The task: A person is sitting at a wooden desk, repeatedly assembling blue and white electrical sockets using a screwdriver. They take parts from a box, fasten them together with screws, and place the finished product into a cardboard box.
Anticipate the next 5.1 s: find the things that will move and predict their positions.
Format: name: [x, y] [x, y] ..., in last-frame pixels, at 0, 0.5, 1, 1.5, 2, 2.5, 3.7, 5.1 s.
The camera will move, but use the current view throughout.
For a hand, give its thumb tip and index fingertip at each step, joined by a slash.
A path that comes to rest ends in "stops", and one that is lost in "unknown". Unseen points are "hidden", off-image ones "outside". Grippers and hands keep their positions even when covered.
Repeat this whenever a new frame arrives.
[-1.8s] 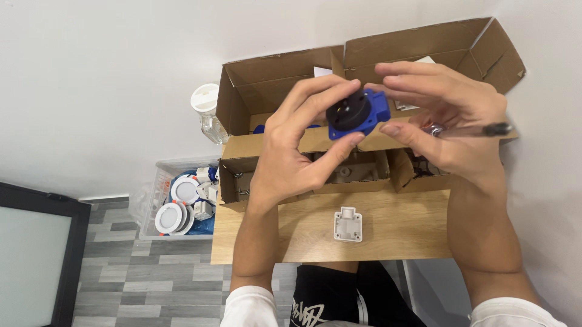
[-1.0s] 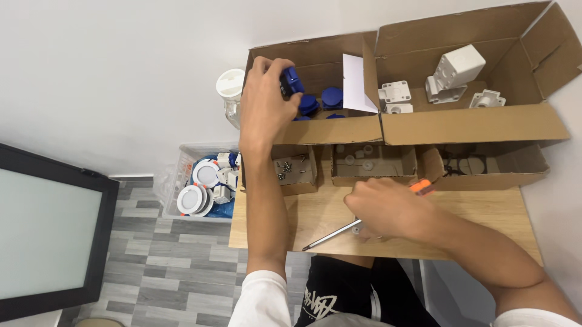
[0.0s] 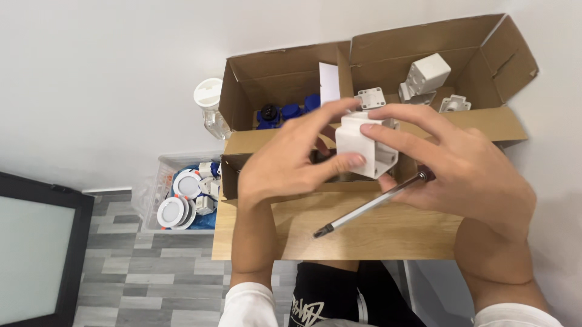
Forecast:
white socket housing: [366, 145] [375, 138] [360, 132] [349, 127] [347, 138] [362, 127] stops
orange-handled screwdriver: [409, 183] [426, 178] [427, 174] [434, 177] [449, 141] [449, 143] [447, 148] [455, 143]
left hand: [362, 158]/[361, 101] [367, 166]/[373, 93] [361, 173]/[347, 92] [363, 181]/[332, 89] [366, 161]/[338, 100] [383, 144]/[358, 121] [382, 147]/[358, 112] [384, 142]/[362, 133]
right hand: [381, 163]/[370, 133] [369, 163]/[388, 111] [368, 158]/[388, 113] [374, 161]/[392, 115] [395, 135]/[374, 95] [389, 144]/[387, 93] [382, 144]/[392, 99] [389, 145]/[397, 100]

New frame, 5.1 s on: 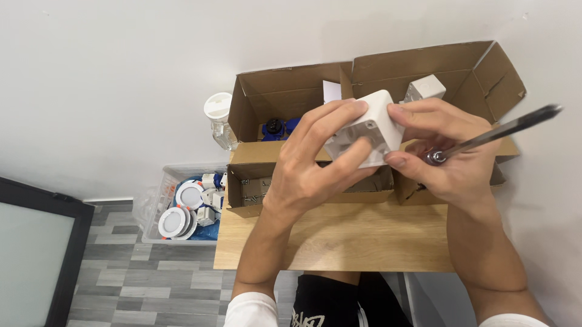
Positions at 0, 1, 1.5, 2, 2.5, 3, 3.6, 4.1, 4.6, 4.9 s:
white socket housing: [366, 130] [387, 134] [375, 130] [365, 136] [369, 136] [352, 141] [347, 141] stops
orange-handled screwdriver: [449, 153] [477, 146] [467, 155] [464, 159] [466, 159] [440, 155] [438, 157] [431, 154] stops
left hand: [385, 150]/[365, 141] [293, 147]/[326, 128] [353, 160]/[357, 102] [345, 148]/[340, 137] [340, 143]/[346, 144] [368, 155]/[368, 103] [362, 163]/[361, 121] [363, 164]/[358, 125] stops
right hand: [389, 154]/[397, 113] [436, 145]/[421, 103] [412, 159]/[415, 105] [411, 154]/[397, 102] [413, 156]/[398, 113] [382, 157]/[376, 125] [376, 160]/[372, 126] [370, 160]/[370, 132] stops

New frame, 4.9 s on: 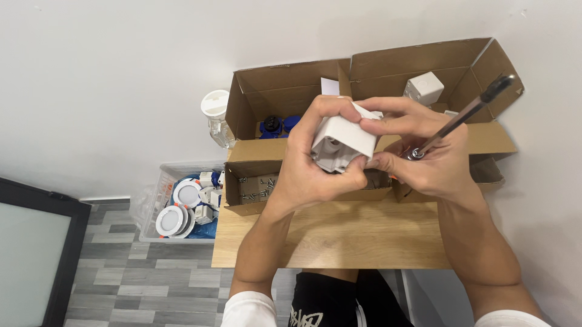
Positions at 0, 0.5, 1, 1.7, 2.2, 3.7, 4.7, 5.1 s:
white socket housing: [345, 137] [346, 137] [345, 138] [344, 137] [344, 126] [343, 142] [350, 127] [355, 128]
orange-handled screwdriver: [427, 146] [427, 145] [425, 146] [424, 144] [425, 144] [413, 195] [395, 192] [396, 192]
left hand: [360, 163]/[356, 123] [362, 160]/[358, 121] [358, 161]/[356, 123] [359, 158]/[355, 122] [339, 144]/[348, 85] [352, 186]/[318, 111] [355, 150]/[342, 145] [356, 143]/[355, 162]
right hand: [367, 155]/[370, 129] [368, 156]/[371, 128] [367, 160]/[371, 130] [365, 155]/[368, 128] [366, 146]/[370, 116] [364, 180]/[395, 149] [351, 189]/[382, 135] [363, 182]/[388, 146]

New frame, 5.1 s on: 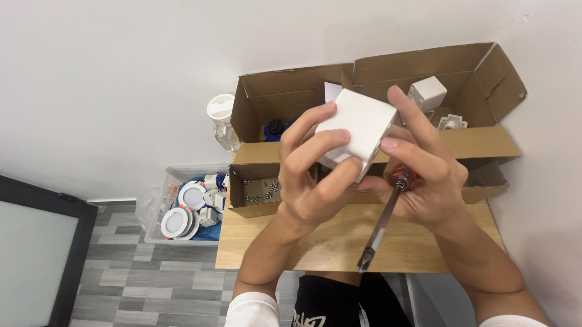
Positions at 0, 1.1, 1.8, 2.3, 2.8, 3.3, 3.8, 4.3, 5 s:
white socket housing: [356, 130] [354, 130] [353, 128] [353, 128] [352, 129] [354, 136] [354, 137] [353, 134] [344, 116]
orange-handled screwdriver: [397, 193] [394, 190] [394, 188] [393, 187] [407, 183] [412, 191] [411, 193] [409, 192] [388, 194]
left hand: [357, 144]/[355, 162] [356, 145]/[351, 163] [359, 148]/[351, 157] [357, 148]/[348, 154] [368, 157]/[325, 141] [373, 167]/[323, 144] [374, 170]/[324, 143] [374, 162]/[327, 142] [372, 143]/[319, 109]
right hand: [364, 183]/[389, 148] [366, 174]/[382, 150] [365, 174]/[383, 148] [363, 173]/[380, 145] [372, 168]/[395, 146] [377, 159]/[384, 157] [380, 153]/[385, 157] [380, 159]/[389, 157] [353, 165]/[381, 152]

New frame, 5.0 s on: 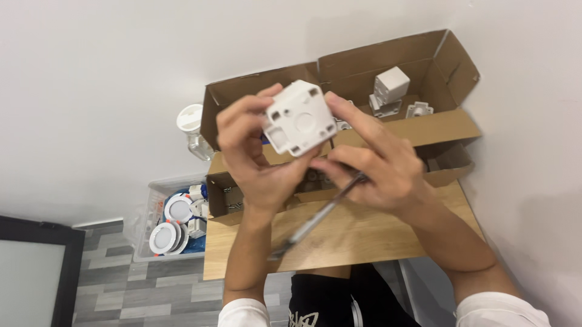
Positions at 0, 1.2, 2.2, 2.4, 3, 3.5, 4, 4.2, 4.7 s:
white socket housing: [299, 118] [371, 96] hidden hidden [366, 98] [366, 98] hidden hidden hidden
orange-handled screwdriver: [346, 190] [319, 248] [334, 224] [351, 220] [376, 221] [390, 212] [394, 210] [398, 210] [398, 210]
assembled blue and white socket: hidden hidden hidden hidden hidden [206, 214] [163, 254] [201, 261] [325, 241]
left hand: [325, 143]/[264, 116] [386, 113]/[364, 77] [149, 198]/[148, 200] [177, 199]/[175, 201] [229, 227]/[215, 228] [213, 230]/[210, 226] [178, 263]/[147, 243] [212, 280]/[187, 253] [329, 255]/[332, 224]
right hand: [312, 166]/[335, 150] [288, 245]/[299, 215] [321, 228]/[324, 227] [339, 221]/[338, 219] [369, 218]/[365, 221] [382, 209]/[378, 210] [384, 209]/[386, 209] [381, 222]/[383, 219] [330, 261]/[333, 220]

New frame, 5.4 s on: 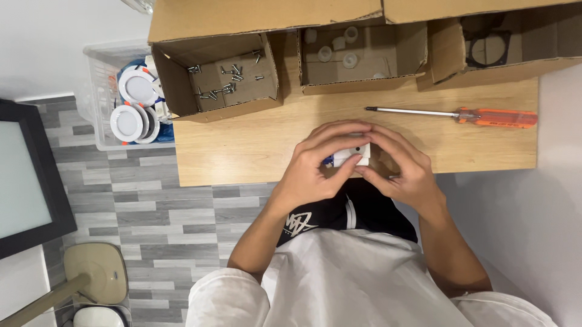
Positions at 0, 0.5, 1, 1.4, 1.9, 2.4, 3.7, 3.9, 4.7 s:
assembled blue and white socket: [348, 154] [346, 151] [349, 158] [351, 163] [353, 156] [356, 161] [356, 163] [358, 161] [358, 157]
left hand: [362, 156]/[371, 139] [373, 158]/[357, 143] [362, 159]/[371, 146] [359, 165]/[376, 159] [378, 161]/[380, 148] [365, 159]/[369, 156] [357, 159]/[375, 160] [369, 161]/[376, 153] [370, 161]/[372, 148]

